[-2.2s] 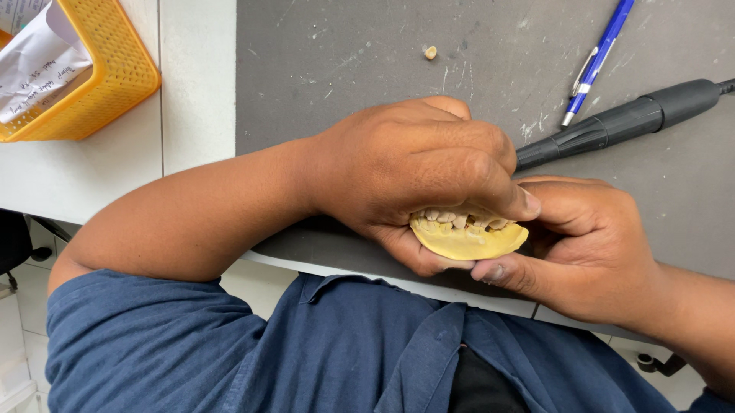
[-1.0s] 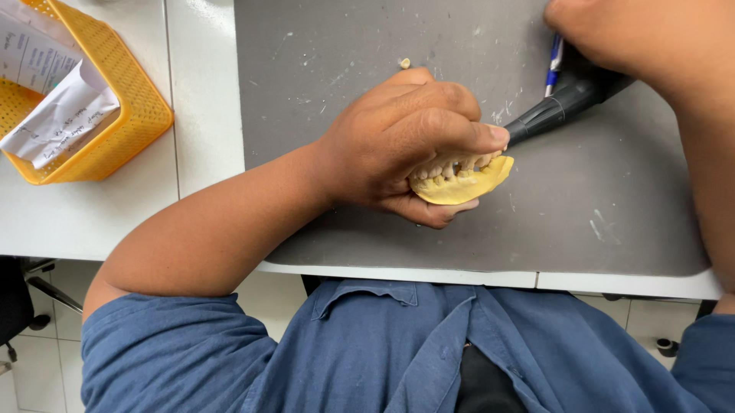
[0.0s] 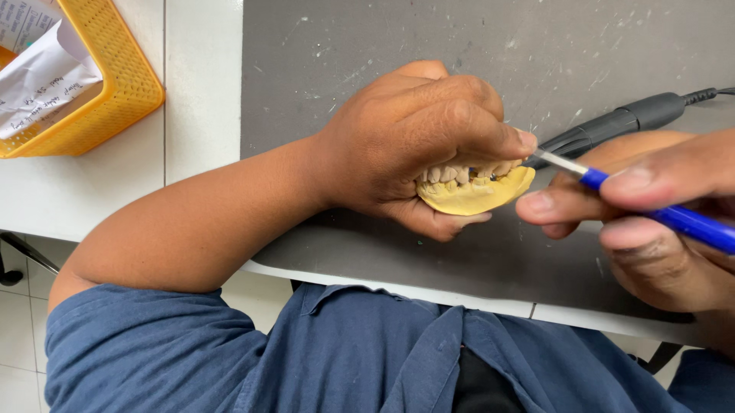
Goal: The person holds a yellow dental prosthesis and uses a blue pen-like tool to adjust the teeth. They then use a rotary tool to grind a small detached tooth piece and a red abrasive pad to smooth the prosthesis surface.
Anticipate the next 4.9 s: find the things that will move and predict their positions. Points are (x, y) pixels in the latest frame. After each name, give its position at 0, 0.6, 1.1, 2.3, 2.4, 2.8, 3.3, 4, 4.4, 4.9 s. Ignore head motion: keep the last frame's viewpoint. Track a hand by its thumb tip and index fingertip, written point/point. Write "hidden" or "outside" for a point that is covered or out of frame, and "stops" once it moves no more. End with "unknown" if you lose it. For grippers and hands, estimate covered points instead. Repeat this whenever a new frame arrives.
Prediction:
yellow dental model: (474, 194) (478, 206) (474, 212) stops
beige dental model: (465, 171) (467, 181) (461, 189) (461, 191) stops
blue mechanical pencil: (660, 212) (643, 232) (619, 255) (614, 260) (611, 261) (610, 259) (610, 261) (614, 261) (612, 254) (610, 256)
left hand: (468, 210)/(510, 150) (465, 224)/(514, 157) (464, 226)/(510, 165) (464, 219)/(511, 170) (465, 219)/(512, 170) (464, 222)/(512, 170) (461, 228)/(514, 170) (463, 231)/(511, 174) (462, 221)/(513, 170) (463, 224)/(511, 170)
right hand: (639, 229)/(621, 183) (584, 228)/(606, 200) (546, 242)/(570, 219) (539, 243)/(556, 218) (536, 244)/(555, 220) (538, 246)/(553, 221) (539, 245)/(557, 221) (541, 246)/(558, 225) (542, 243)/(561, 213) (539, 243)/(560, 213)

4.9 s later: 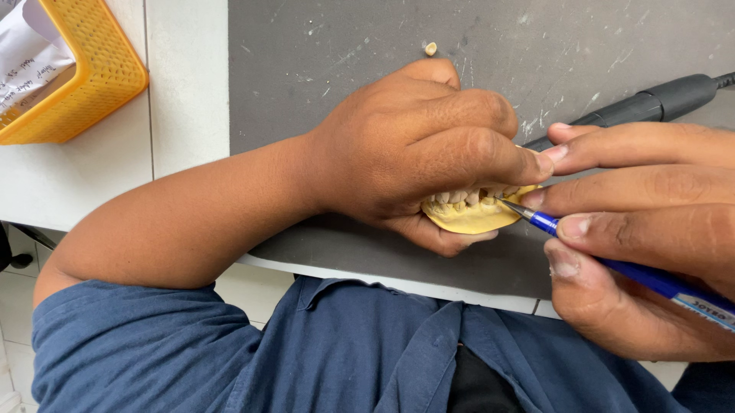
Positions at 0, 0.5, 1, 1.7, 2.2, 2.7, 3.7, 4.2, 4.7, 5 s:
yellow dental model: (474, 217) (475, 214) (475, 215) (473, 215) (474, 215) (476, 197) (479, 192) (456, 219) stops
beige dental model: (465, 195) (465, 191) (464, 192) (464, 192) (464, 192) (465, 170) (469, 173) (450, 193) (442, 193) (442, 196)
blue mechanical pencil: (627, 267) (630, 261) (627, 265) (626, 267) (630, 269) (710, 16) (698, 66) (586, 273) (582, 265) (580, 263)
left hand: (465, 224)/(520, 170) (466, 224)/(525, 170) (460, 228)/(522, 170) (462, 227)/(522, 169) (460, 228)/(525, 170) (465, 208)/(513, 147) (472, 200)/(512, 152) (445, 236)/(496, 178) (434, 217)/(501, 152) (441, 218)/(504, 161)
right hand: (546, 247)/(571, 217) (550, 235)/(582, 210) (547, 245)/(575, 211) (548, 246)/(574, 215) (550, 245)/(576, 214) (734, 5)/(680, 10) (632, 110)/(636, 92) (586, 293)/(596, 264) (557, 282)/(554, 254) (552, 279)/(546, 247)

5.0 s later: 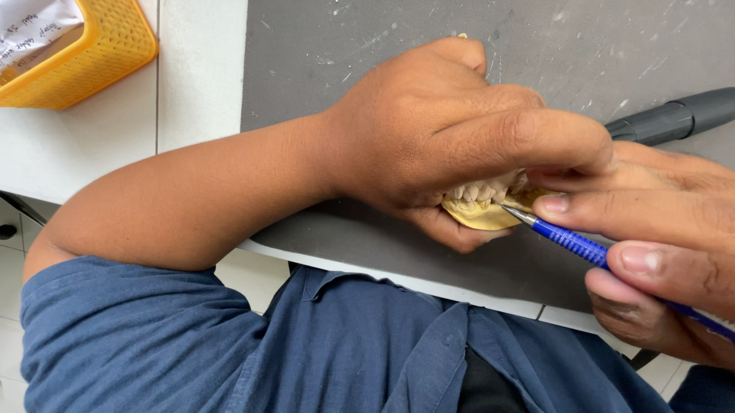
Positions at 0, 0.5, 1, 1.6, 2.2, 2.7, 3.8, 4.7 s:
yellow dental model: (489, 213) (489, 215) (489, 210) (485, 209) (487, 200) (505, 185) (515, 191) (506, 202)
blue mechanical pencil: (626, 267) (626, 266) (625, 252) (619, 274) (612, 259) (633, 218) (638, 196) (624, 202)
left hand: (473, 213)/(567, 153) (476, 214)/(566, 161) (469, 207)/(565, 155) (462, 198)/(570, 154) (482, 208)/(587, 132) (509, 182)/(613, 106) (519, 170)/(592, 89) (538, 193)/(553, 125)
right hand: (586, 282)/(596, 248) (585, 278)/(598, 245) (580, 277)/(592, 238) (579, 281)/(587, 241) (572, 268)/(580, 225) (625, 248)/(635, 187) (551, 198)/(546, 190) (538, 197)/(541, 191)

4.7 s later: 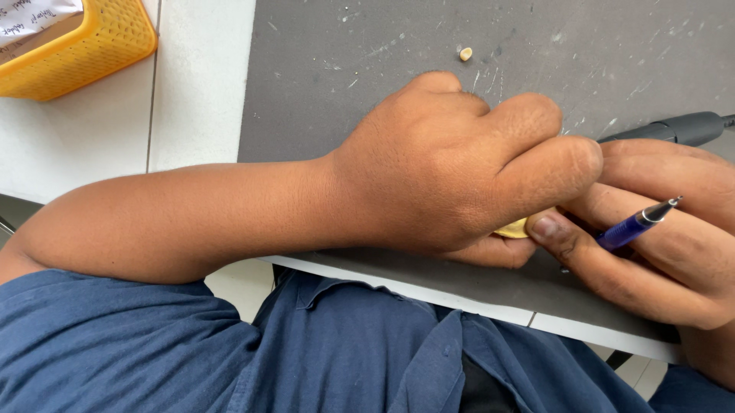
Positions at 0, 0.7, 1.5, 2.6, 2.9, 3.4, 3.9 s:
blue mechanical pencil: (622, 233) (617, 216) (596, 206) (612, 216) (635, 221) stops
left hand: (547, 222)/(572, 163) (512, 191)/(617, 127) (503, 186)/(605, 118) (501, 186)/(607, 148) (521, 203)/(606, 156) (513, 220)/(595, 173) (520, 218)/(602, 172)
right hand: (539, 222)/(544, 218) (536, 205)/(546, 212) (525, 183)/(537, 198) (514, 195)/(517, 204) (544, 208)/(547, 208) (543, 234)/(550, 215) (554, 215)/(548, 209)

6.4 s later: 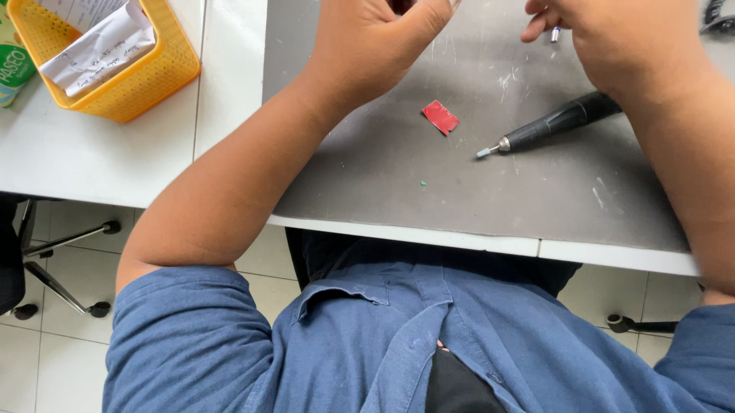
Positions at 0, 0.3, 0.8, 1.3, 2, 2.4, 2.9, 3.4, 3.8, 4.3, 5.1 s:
yellow dental model: hidden (492, 23) (491, 47) (496, 39) (498, 39) (494, 43) (487, 50) (484, 43) (482, 44) (480, 41) (487, 45)
small tooth crown: hidden outside (468, 41) (474, 39) (476, 41) (473, 42) (466, 49) (464, 36) (463, 25) (465, 38) (472, 42)
left hand: outside/(418, 33) outside (455, 27)/(467, 25) (457, 41)/(468, 27) (463, 36)/(476, 28) (462, 37)/(479, 25) (454, 34)/(466, 34) (448, 26)/(462, 20) (448, 25)/(455, 9) (447, 47)/outside (459, 48)/(454, 30)

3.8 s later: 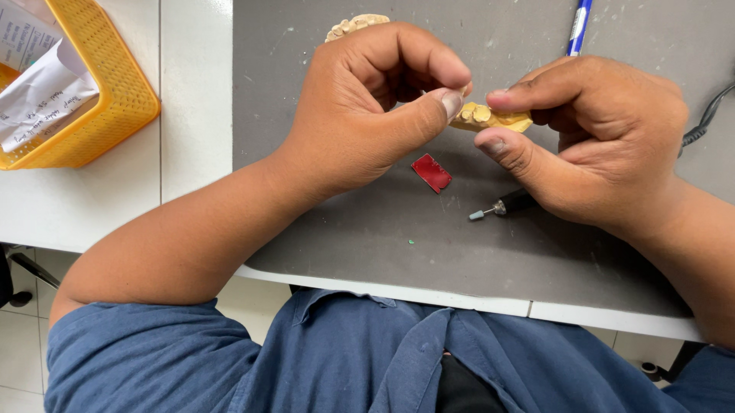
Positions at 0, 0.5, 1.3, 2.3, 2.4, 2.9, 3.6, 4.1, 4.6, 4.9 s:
yellow dental model: (487, 118) (484, 118) (492, 124) (486, 130) (492, 132) (499, 120) (526, 81) (543, 74) (549, 103) (527, 95)
beige dental model: (356, 26) (356, 26) (356, 26) (356, 26) (356, 26) (362, 43) (382, 62) (423, 64) (454, 69) (452, 90)
small tooth crown: (465, 91) (467, 111) (474, 117) (478, 119) (480, 118) (493, 111) (518, 69) (543, 66) (537, 109) (514, 98)
left hand: (448, 98)/(457, 80) (446, 123)/(475, 54) (460, 129)/(454, 115) (441, 132)/(456, 95) (441, 138)/(459, 108) (393, 77)/(373, 31) (391, 62)/(372, 56) (387, 30)/(462, 12) (427, 50)/outside (440, 79)/(482, 10)
right hand: (487, 140)/(504, 99) (488, 143)/(504, 103) (495, 144)/(521, 106) (513, 151)/(522, 107) (510, 149)/(520, 107) (523, 144)/(540, 104) (578, 112)/(569, 93) (593, 64)/(590, 29) (573, 110)/(570, 33) (544, 107)/(551, 14)

